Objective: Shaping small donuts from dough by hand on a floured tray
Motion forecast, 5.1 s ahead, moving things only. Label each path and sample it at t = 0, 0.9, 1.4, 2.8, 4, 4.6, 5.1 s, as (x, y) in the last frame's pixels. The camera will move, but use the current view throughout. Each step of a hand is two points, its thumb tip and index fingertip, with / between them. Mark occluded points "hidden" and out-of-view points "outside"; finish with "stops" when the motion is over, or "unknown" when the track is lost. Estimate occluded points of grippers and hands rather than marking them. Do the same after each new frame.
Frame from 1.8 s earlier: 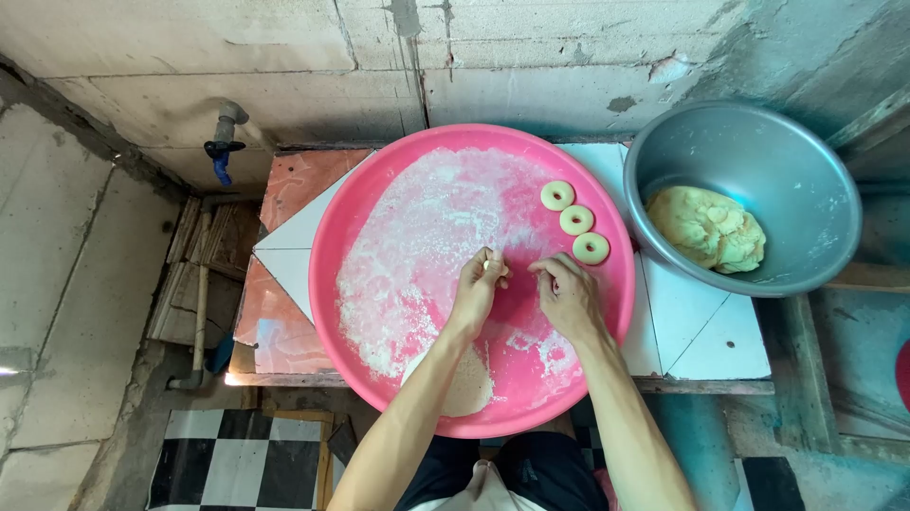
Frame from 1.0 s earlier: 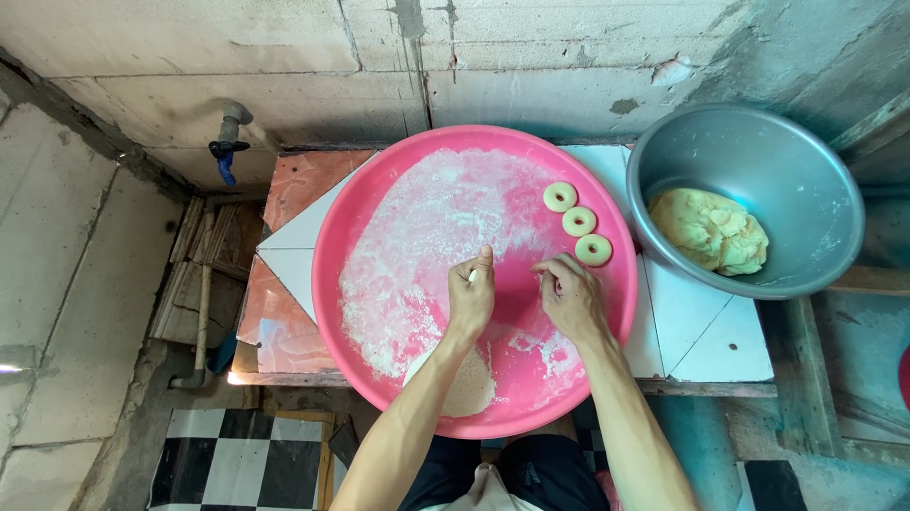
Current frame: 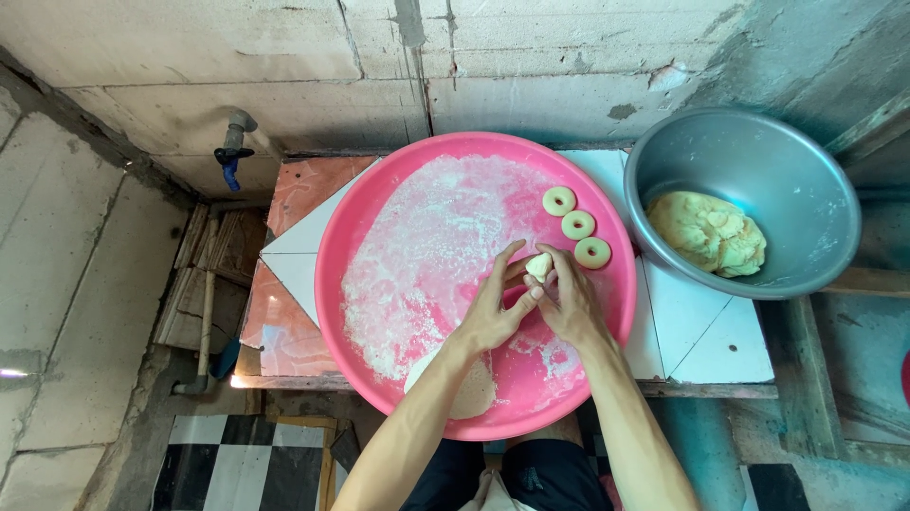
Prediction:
small pale dough piece: (539, 265) (545, 270) (552, 276) (539, 285) (526, 274) (495, 267) (495, 273)
left hand: (540, 291)/(526, 241) (517, 270)/(522, 265) (520, 271)/(526, 268) (504, 260)/(511, 256) (526, 281)/(526, 243) (492, 268)/(511, 263) (507, 263)/(519, 263)
right hand: (528, 282)/(534, 246) (535, 274)/(530, 261) (558, 281)/(539, 283) (539, 281)/(522, 284) (530, 279)/(519, 246) (535, 273)/(519, 259) (531, 271)/(517, 266)

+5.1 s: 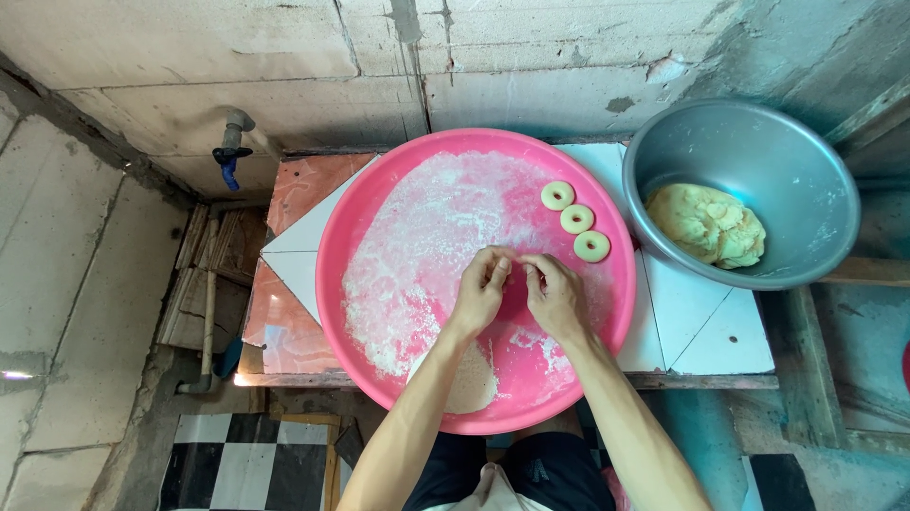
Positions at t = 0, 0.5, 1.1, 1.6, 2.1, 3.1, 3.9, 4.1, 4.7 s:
small pale dough piece: (495, 268) (495, 274) (530, 281) (532, 263) (516, 273) (498, 267) (492, 269) (495, 264) (487, 274)
left hand: (506, 259)/(518, 258) (494, 279)/(506, 283) (534, 292)/(528, 248) (529, 287)/(529, 243) (519, 274)/(528, 268) (497, 265)/(509, 271) (494, 270)/(504, 265) (497, 266)/(497, 239) (501, 266)/(503, 283)
right hand: (531, 266)/(516, 261) (538, 278)/(524, 264) (540, 304)/(518, 264) (530, 254)/(515, 255) (539, 243)/(516, 225) (534, 264)/(519, 255) (527, 266)/(517, 254) stops

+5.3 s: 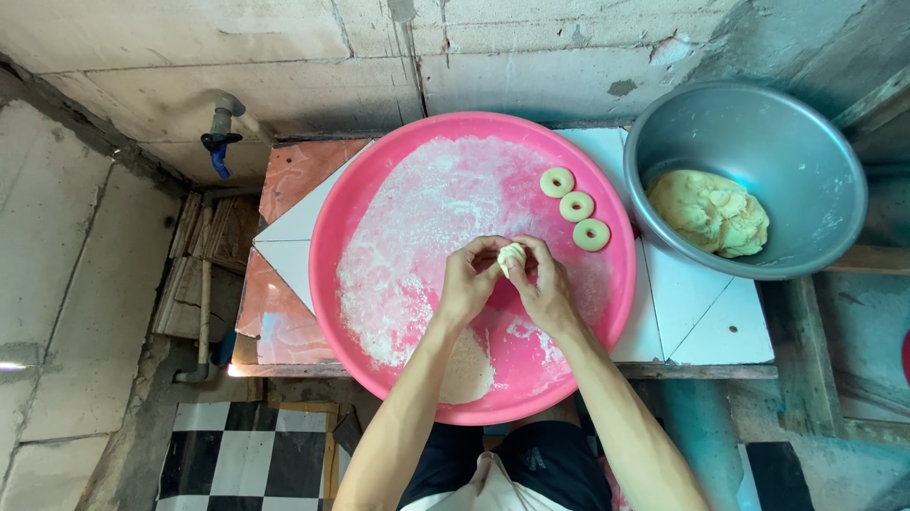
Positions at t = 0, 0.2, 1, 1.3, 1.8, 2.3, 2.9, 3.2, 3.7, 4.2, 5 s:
small pale dough piece: (512, 257) (517, 250) (505, 258) (482, 256) (491, 252) (471, 258) (496, 256) (477, 251) (486, 254) (522, 247) (532, 251)
left hand: (517, 258)/(515, 241) (490, 251)/(500, 229) (519, 260)/(521, 234) (481, 256)/(499, 263) (495, 250)/(491, 220) (486, 264)/(484, 264) (509, 257)/(513, 236) (480, 252)/(490, 254) (487, 253)/(498, 243) (515, 265)/(517, 223) (496, 245)/(504, 235)
right hand: (508, 260)/(511, 238) (514, 255)/(516, 231) (519, 259)/(512, 250) (526, 258)/(508, 250) (521, 261)/(507, 255) (518, 263)/(503, 258) (520, 255)/(512, 241) (520, 253)/(504, 246) (523, 250)/(515, 233) (510, 258)/(517, 243) (527, 252)/(521, 233)

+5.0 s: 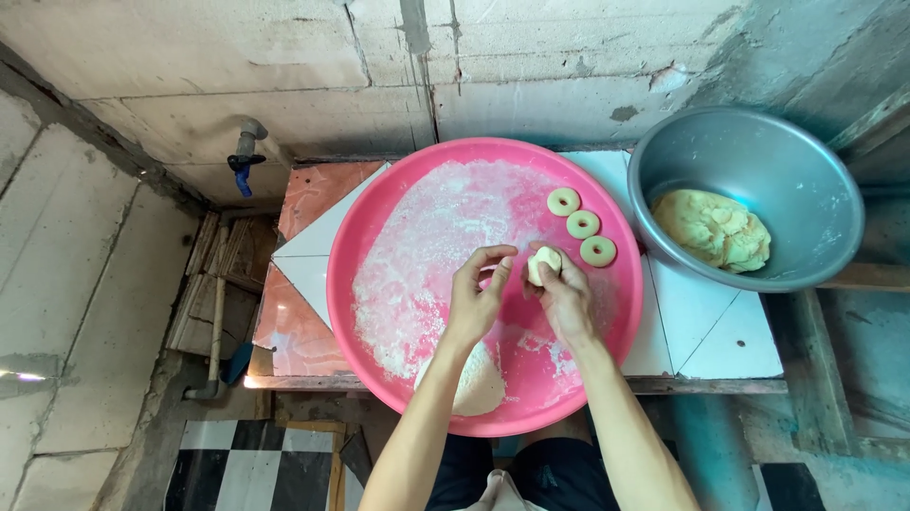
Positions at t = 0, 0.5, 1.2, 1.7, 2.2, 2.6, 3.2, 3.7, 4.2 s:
small pale dough piece: (543, 264) (536, 248) (537, 246) (533, 262) (531, 259) (512, 258) (511, 264) (495, 258) (498, 265)
left hand: (510, 257)/(517, 248) (502, 245)/(512, 241) (512, 251)/(523, 248) (516, 251)/(523, 238) (520, 256)/(517, 234) (528, 261)/(513, 233) (506, 254)/(517, 249) (490, 248)/(503, 262) (499, 266)/(509, 255)
right hand: (539, 265)/(532, 247) (546, 241)/(529, 240) (541, 242)/(537, 246) (530, 267)/(506, 263) (529, 264)/(505, 254) (536, 254)/(520, 215) (539, 278)/(524, 278) (543, 279)/(525, 281) (543, 281)/(528, 286)

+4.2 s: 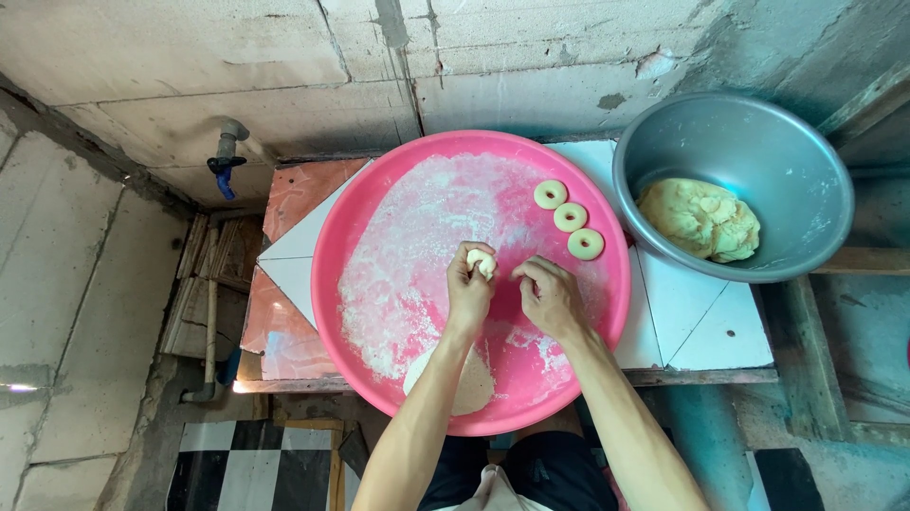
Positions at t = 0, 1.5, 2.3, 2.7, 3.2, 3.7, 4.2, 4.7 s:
small pale dough piece: (482, 263) (497, 264) (484, 265) (471, 270) (533, 251) stops
left hand: (484, 263)/(493, 252) (506, 267)/(498, 232) (490, 263)/(495, 253) (460, 243)/(482, 269) (510, 253)/(530, 238) (513, 254)/(521, 245) (518, 257)/(526, 248) (519, 262)/(527, 253)
right hand: (528, 277)/(513, 283) (533, 273)/(524, 279) (529, 275)/(514, 281) (524, 277)/(511, 279) (516, 262)/(532, 238) (529, 261)/(518, 246) (533, 262)/(524, 236) (532, 262)/(528, 244)

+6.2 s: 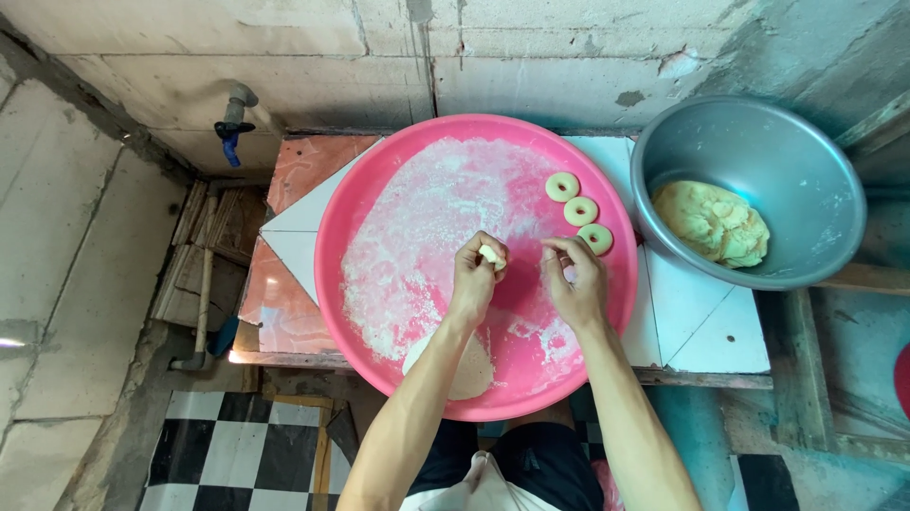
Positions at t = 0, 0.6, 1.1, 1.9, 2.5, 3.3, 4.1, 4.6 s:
small pale dough piece: (492, 255) (506, 258) (513, 251) (513, 269) stops
left hand: (498, 252)/(505, 253) (512, 256)/(523, 247) (522, 251)/(521, 221) (469, 291)/(484, 270) (480, 296)/(497, 288) (481, 303)/(497, 297) (482, 304)/(497, 299) (491, 319)/(496, 316)
right hand: (547, 251)/(541, 243) (543, 252)/(530, 246) (536, 255)/(529, 246) (509, 281)/(513, 274) (507, 289)/(521, 259) (512, 270)/(508, 276) (525, 312)/(517, 287) (489, 275)/(525, 247)

